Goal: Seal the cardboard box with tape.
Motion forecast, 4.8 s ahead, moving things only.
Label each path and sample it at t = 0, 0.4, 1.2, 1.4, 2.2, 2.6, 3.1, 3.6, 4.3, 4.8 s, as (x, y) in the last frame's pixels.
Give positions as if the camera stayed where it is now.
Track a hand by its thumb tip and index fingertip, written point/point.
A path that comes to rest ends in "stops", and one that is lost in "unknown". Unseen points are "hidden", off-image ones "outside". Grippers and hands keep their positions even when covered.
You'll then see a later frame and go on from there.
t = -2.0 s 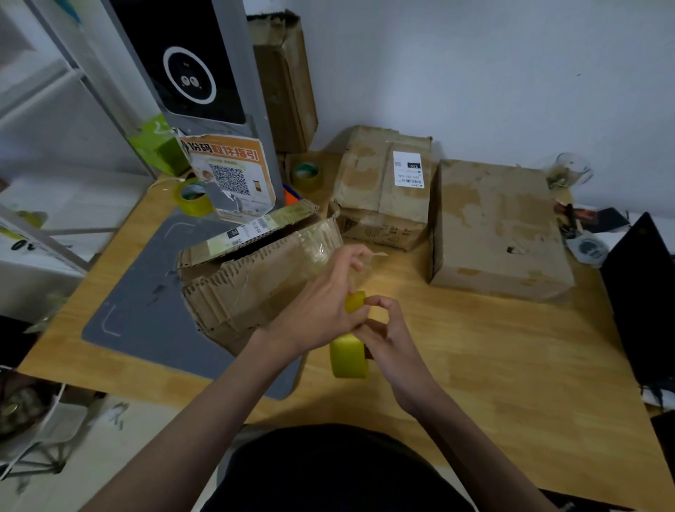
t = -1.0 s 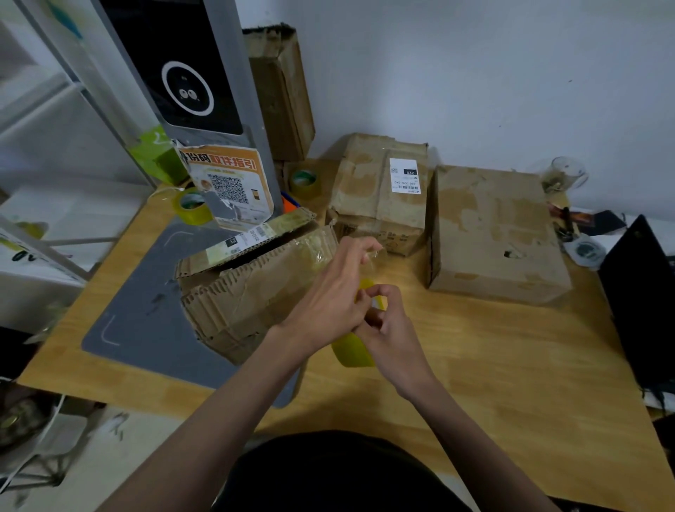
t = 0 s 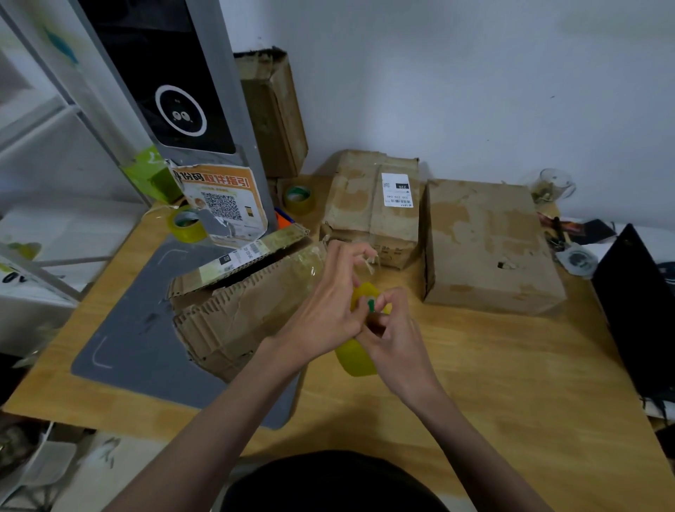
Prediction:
yellow packing tape roll: (361, 334) (361, 304) (343, 268) (343, 267) (351, 268) (355, 266) (356, 269) (357, 268) (370, 276) (370, 282)
strip of clear tape: (370, 265) (368, 234) (327, 173) (319, 169) (342, 158) (346, 163) (337, 183) (322, 168) (356, 186) (354, 191)
left hand: (363, 294)/(376, 253) (358, 264)/(376, 223) (335, 222)/(317, 162) (331, 220)/(289, 145) (338, 220)/(342, 121) (334, 221)/(348, 129) (338, 241)/(330, 147) (340, 230)/(318, 144) (337, 239)/(365, 163) (344, 253)/(361, 168)
right hand: (353, 316)/(376, 311) (355, 283)/(378, 279) (333, 249)/(361, 246) (333, 251)/(362, 245) (346, 245)/(366, 233) (352, 242)/(368, 230) (360, 253)/(342, 233) (354, 249)/(342, 231) (357, 259)/(355, 241) (353, 260)/(350, 249)

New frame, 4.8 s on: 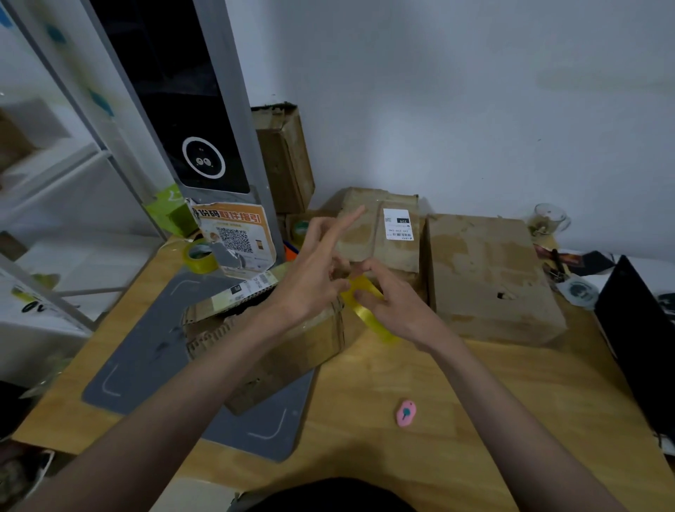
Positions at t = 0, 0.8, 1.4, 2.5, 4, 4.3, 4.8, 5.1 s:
yellow packing tape roll: (370, 309) (363, 313) (366, 329) (364, 396) (357, 399) stops
strip of clear tape: (355, 227) (342, 241) (342, 259) (289, 313) (230, 330) (233, 332) (237, 334) (237, 338)
left hand: (347, 282)/(361, 207) (338, 289)/(351, 216) (354, 307)/(342, 238) (301, 327)/(288, 303) (236, 341)/(223, 328) (230, 329)/(222, 330) (227, 327)/(218, 331) (226, 331)/(218, 335)
right hand: (354, 289)/(352, 279) (349, 297)/(352, 281) (360, 318)/(371, 316) (344, 420)/(346, 393) (234, 326)/(241, 337) (237, 332)/(245, 342) (246, 341)/(251, 350) (247, 346)/(251, 356)

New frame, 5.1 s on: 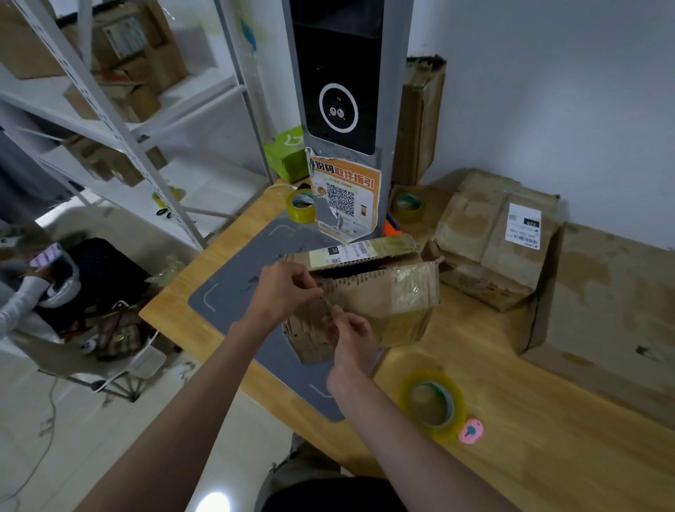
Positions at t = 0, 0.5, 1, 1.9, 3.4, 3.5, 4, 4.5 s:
yellow packing tape roll: (432, 404) (432, 404) (432, 404) (432, 404) (442, 381) (445, 381) (444, 369) (444, 379)
left hand: (320, 292)/(312, 294) (317, 292)/(310, 297) (339, 297)/(320, 294) (335, 277)/(312, 295) (413, 331)/(425, 328) (428, 343)/(436, 332) (436, 346)/(437, 341) (428, 334)/(429, 339)
right hand: (334, 311)/(335, 321) (330, 308)/(334, 321) (323, 311)/(342, 325) (342, 305)/(336, 325) (426, 394)/(448, 403) (430, 392)/(451, 402) (431, 381)/(439, 382) (439, 371)/(438, 375)

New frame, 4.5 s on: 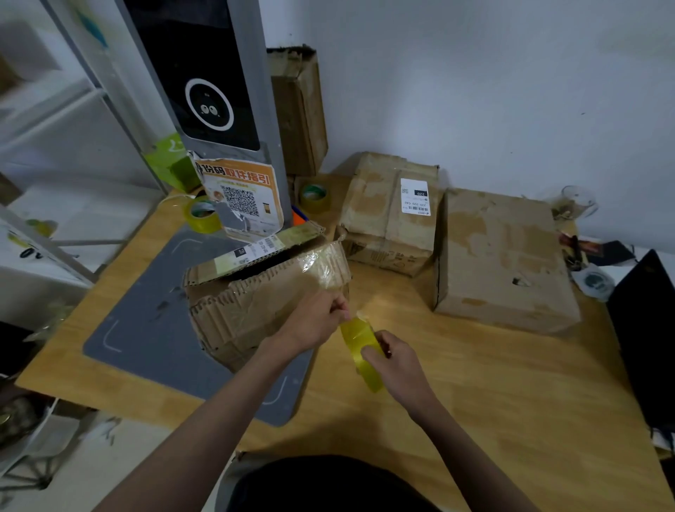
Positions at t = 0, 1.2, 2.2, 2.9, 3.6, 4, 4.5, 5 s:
yellow packing tape roll: (364, 352) (351, 355) (338, 289) (329, 274) (320, 263) (315, 266) stops
left hand: (346, 314)/(347, 319) (325, 296)/(321, 296) (300, 225)/(291, 228) (291, 212)/(282, 213) (282, 217)/(279, 224) (287, 231)/(286, 233) (289, 235)/(288, 235) (290, 240)/(287, 222)
right hand: (360, 346)/(361, 350) (337, 340)/(340, 347) (332, 282)/(331, 284) (326, 249)/(322, 266) (311, 259)/(321, 258) (303, 253)/(315, 259) (290, 252)/(307, 259) (293, 246)/(309, 256)

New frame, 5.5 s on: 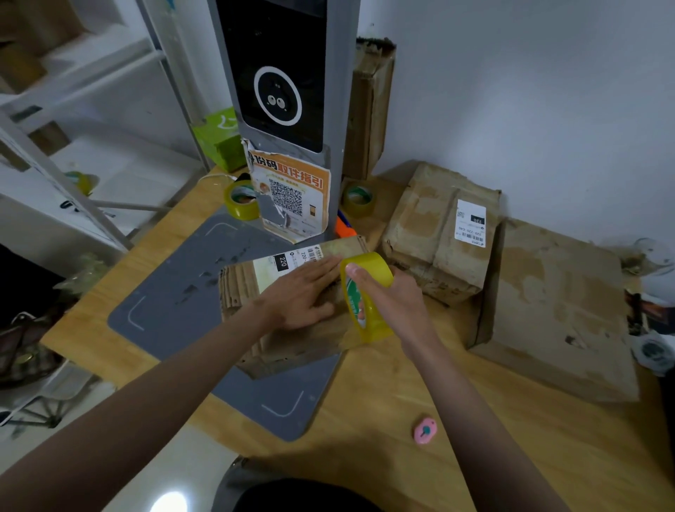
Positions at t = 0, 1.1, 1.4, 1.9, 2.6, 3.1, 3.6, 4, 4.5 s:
yellow packing tape roll: (367, 297) (384, 340) (387, 352) (383, 360) (373, 365) (368, 385) (363, 372) (361, 371) (362, 359)
left hand: (336, 302)/(342, 260) (348, 334)/(346, 263) (347, 334)/(345, 258) (350, 332)/(352, 264) (349, 329)/(355, 273) (345, 335)/(351, 266) (346, 334)/(348, 262) (348, 319)/(347, 259) (323, 264)/(303, 259)
right hand: (353, 261)/(357, 289) (386, 312)/(383, 327) (389, 329)/(386, 344) (384, 343)/(383, 358) (374, 352)/(367, 362) (362, 356)/(362, 380) (353, 338)/(360, 361) (357, 335)/(362, 361) (357, 394)/(371, 374)

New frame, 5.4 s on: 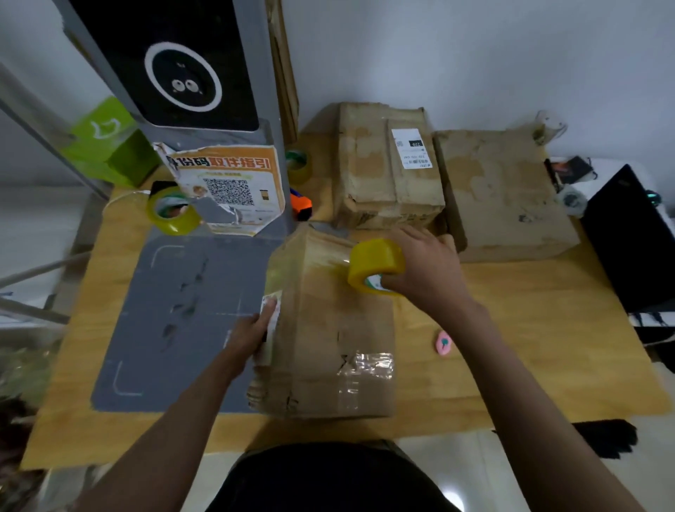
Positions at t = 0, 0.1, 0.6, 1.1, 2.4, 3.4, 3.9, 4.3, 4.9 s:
yellow packing tape roll: (377, 266) (365, 265) (318, 254) (365, 246) (391, 282) (250, 254) (354, 231) (378, 255) (354, 279)
worn cardboard box with frayed flaps: (327, 324) (323, 323) (292, 325) (289, 321) (295, 320) (285, 334) (283, 324) stops
left hand: (272, 296)/(274, 332) (276, 293)/(273, 313) (295, 287)/(284, 241) (313, 293)/(290, 239) (270, 260)/(283, 285) (259, 301)/(255, 264) (263, 304)/(252, 240) (262, 304)/(252, 240) (260, 295)/(261, 289)
right hand: (379, 276)/(381, 238) (364, 275)/(363, 233) (326, 271)/(332, 226) (372, 252)/(380, 227) (397, 289)/(415, 272) (267, 268)/(281, 228) (366, 237)/(357, 211) (388, 259)/(380, 233) (369, 285)/(358, 259)

